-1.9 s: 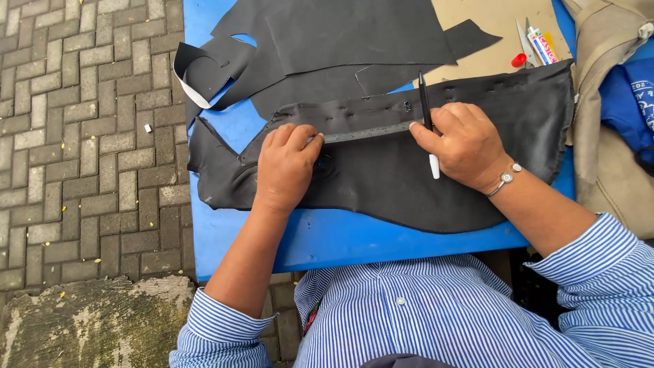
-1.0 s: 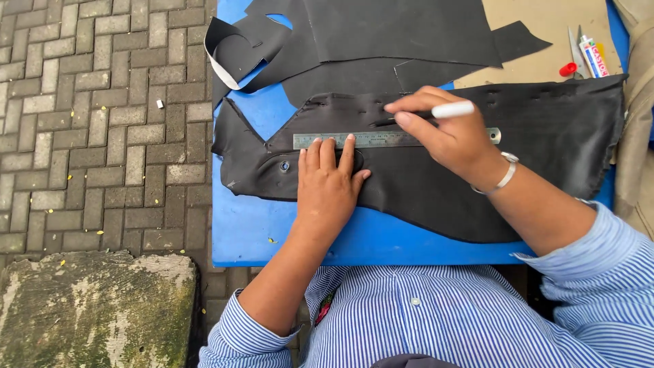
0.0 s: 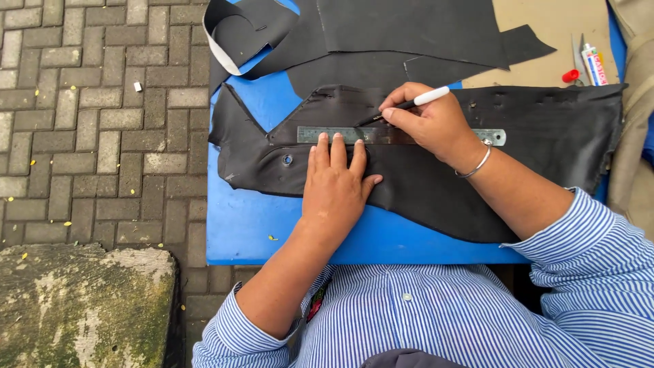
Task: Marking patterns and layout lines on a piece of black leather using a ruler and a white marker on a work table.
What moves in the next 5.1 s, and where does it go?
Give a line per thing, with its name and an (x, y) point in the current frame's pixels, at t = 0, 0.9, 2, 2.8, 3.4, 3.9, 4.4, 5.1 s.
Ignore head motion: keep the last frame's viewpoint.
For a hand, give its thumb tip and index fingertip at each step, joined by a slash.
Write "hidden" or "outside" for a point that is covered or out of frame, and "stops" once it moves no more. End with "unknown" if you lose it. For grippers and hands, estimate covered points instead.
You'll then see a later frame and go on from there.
steel ruler: (401, 136) (402, 137) (467, 137) (467, 138) (464, 138) (466, 138) (383, 141) (367, 141)
black marker pen with white cap: (403, 106) (477, 119) (511, 120) (578, 127) (585, 124) outside (542, 104) (314, 116)
left hand: (381, 179)/(359, 143) (392, 169)/(369, 138) (467, 181)/(446, 136) (476, 179)/(454, 139) (474, 180)/(454, 140) (474, 182)/(455, 140) (390, 181)/(372, 140) (365, 182)/(336, 145)
right hand: (383, 109)/(383, 104) (460, 121)/(459, 116) (496, 121)/(497, 120) (560, 126)/(551, 117) (555, 128)/(556, 121) (609, 120)/(609, 114) (512, 109)/(496, 104) (301, 125)/(296, 114)

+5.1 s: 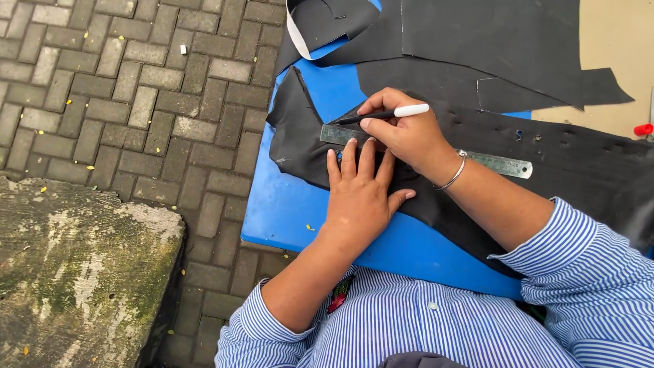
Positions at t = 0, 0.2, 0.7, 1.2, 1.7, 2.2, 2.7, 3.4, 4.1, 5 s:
steel ruler: (425, 151) (424, 151) (425, 151) (428, 151) (471, 162) (471, 161) (471, 160) (499, 167) (500, 170) (520, 176)
black marker pen with white cap: (380, 116) (377, 118) (428, 122) (447, 128) (443, 131) (485, 141) (569, 161) (573, 159) (622, 186) (627, 189)
left hand: (414, 192)/(391, 148) (414, 192)/(392, 149) (412, 193)/(392, 149) (415, 195)/(391, 151) (458, 207)/(431, 159) (452, 205)/(425, 157) (452, 202)/(426, 159) (483, 213)/(456, 165) (461, 181)/(450, 166) (466, 166)/(470, 159)
right hand: (365, 121)/(362, 110) (362, 124)/(358, 112) (412, 130)/(411, 123) (428, 133)/(429, 126) (430, 134)/(431, 129) (469, 141)/(474, 141) (550, 162)/(552, 157) (556, 161)/(557, 158) (608, 188)/(603, 174) (621, 192)/(605, 184)

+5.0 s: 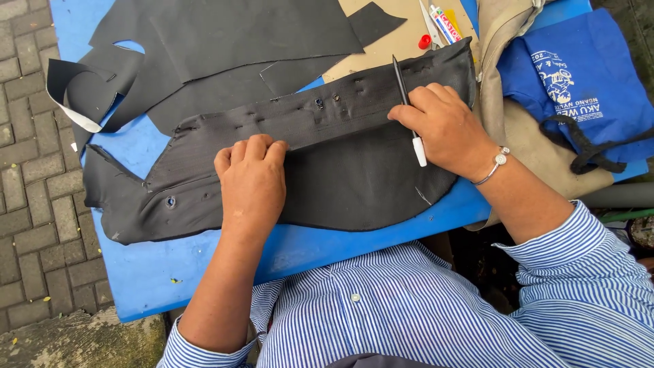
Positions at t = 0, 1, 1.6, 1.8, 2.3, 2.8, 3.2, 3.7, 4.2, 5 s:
steel ruler: (323, 143) (321, 139) (324, 139) (325, 139) (344, 135) (352, 131) (349, 132) (268, 163) (249, 174) (237, 179)
black marker pen with white cap: (409, 110) (396, 96) (407, 93) (430, 87) (429, 88) (459, 80) (488, 69) (359, 137) (328, 159) (308, 170)
left hand: (277, 157)/(278, 148) (337, 173)/(320, 144) (337, 174)/(321, 145) (337, 174)/(320, 142) (364, 175)/(342, 138) (365, 172)/(343, 136) (361, 175)/(339, 137) (281, 204)/(262, 166) (260, 215)/(240, 177) (253, 217)/(213, 179)
right hand: (404, 116)/(395, 113) (364, 102)/(362, 101) (386, 97)/(384, 96) (414, 88)/(412, 92) (412, 91)/(412, 95) (446, 84)/(441, 86) (460, 60)/(453, 63) (358, 142)/(343, 133) (326, 169)/(314, 157) (313, 156)/(295, 168)

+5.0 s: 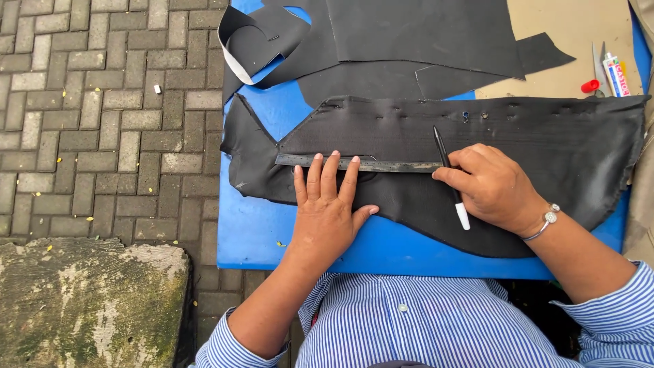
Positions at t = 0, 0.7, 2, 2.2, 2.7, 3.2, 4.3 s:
steel ruler: (375, 166) (371, 156) (377, 164) (377, 165) (379, 164) (375, 164) (435, 168)
black marker pen with white cap: (451, 177) (457, 164) (311, 141) (323, 141) (371, 149) (418, 152) (433, 156)
left hand: (378, 206)/(355, 159) (377, 198)/(354, 151) (372, 206)/(339, 167) (372, 207)/(339, 167) (373, 207)/(340, 168) (372, 206)/(340, 166) (425, 220)/(395, 172)
right hand: (460, 165)/(438, 172) (466, 156)/(444, 158) (298, 147)/(294, 140) (310, 149)/(308, 142) (357, 152)/(355, 149) (400, 155)/(401, 151) (420, 156)/(420, 155)

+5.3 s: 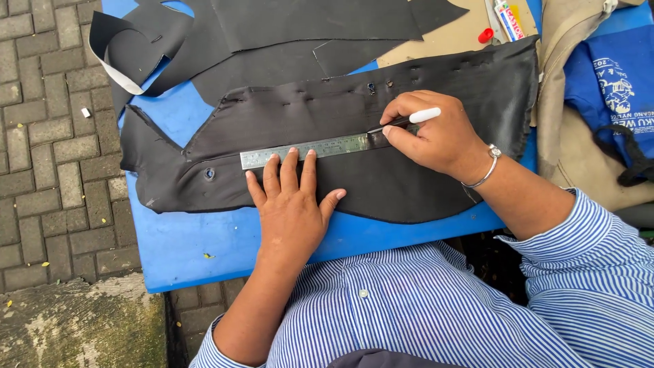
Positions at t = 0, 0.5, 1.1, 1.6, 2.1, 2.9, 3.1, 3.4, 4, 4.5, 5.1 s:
steel ruler: (341, 145) (343, 146) (347, 145) (348, 146) (348, 144) (346, 146) (346, 145) (346, 145) (369, 142) (381, 139) (381, 135)
black marker pen with white cap: (403, 122) (436, 115) (469, 113) (486, 113) (508, 105) (455, 119) (456, 121) (456, 120) (475, 119) (491, 122) (490, 104)
left hand: (343, 191)/(311, 155) (343, 187)/(311, 154) (343, 187)/(315, 153) (345, 186)/(317, 153) (346, 186)/(317, 152) (345, 184)/(316, 152) (345, 184)/(317, 153) (345, 184)/(318, 152) (344, 186)/(323, 158) (365, 183)/(348, 147) (374, 179)/(358, 142)
right hand: (388, 126)/(389, 124) (418, 118)/(418, 117) (451, 116)/(452, 114) (469, 114)/(468, 113) (484, 106)/(484, 103) (440, 136)/(435, 118) (441, 135)/(435, 120) (441, 137)/(436, 119) (466, 120)/(462, 130) (489, 123)/(477, 131) (461, 103)/(449, 100)

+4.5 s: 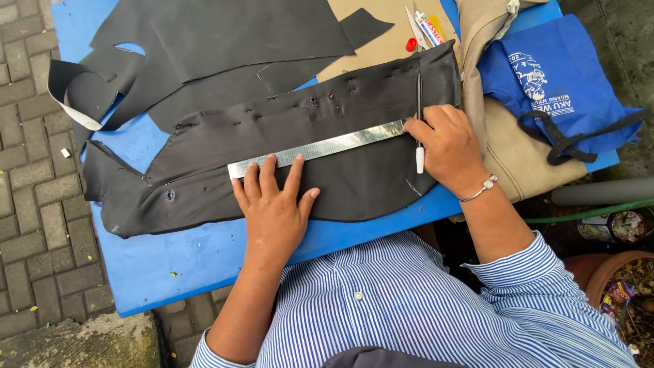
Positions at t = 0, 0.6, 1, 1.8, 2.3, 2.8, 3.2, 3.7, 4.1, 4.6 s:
steel ruler: (326, 147) (327, 144) (322, 145) (330, 143) (334, 143) (338, 143) (316, 143) (267, 139) (254, 139) (253, 140)
black marker pen with white cap: (420, 122) (409, 106) (379, 115) (430, 99) (442, 98) (455, 96) (427, 92) (227, 118) (181, 139) (209, 129)
left hand: (316, 189)/(298, 157) (325, 184)/(308, 152) (325, 184)/(307, 152) (326, 184)/(308, 152) (339, 188)/(314, 153) (344, 187)/(316, 152) (316, 188)/(290, 154) (269, 185)/(242, 151) (261, 181)/(233, 155) (262, 182)/(230, 153)
right hand: (417, 122)/(411, 130) (385, 107)/(376, 106) (361, 120)/(356, 114) (411, 103)/(409, 101) (428, 102)/(426, 102) (439, 99)/(440, 98) (407, 95)/(404, 90) (213, 128)/(206, 120) (175, 143)/(165, 138) (201, 134)/(196, 132)

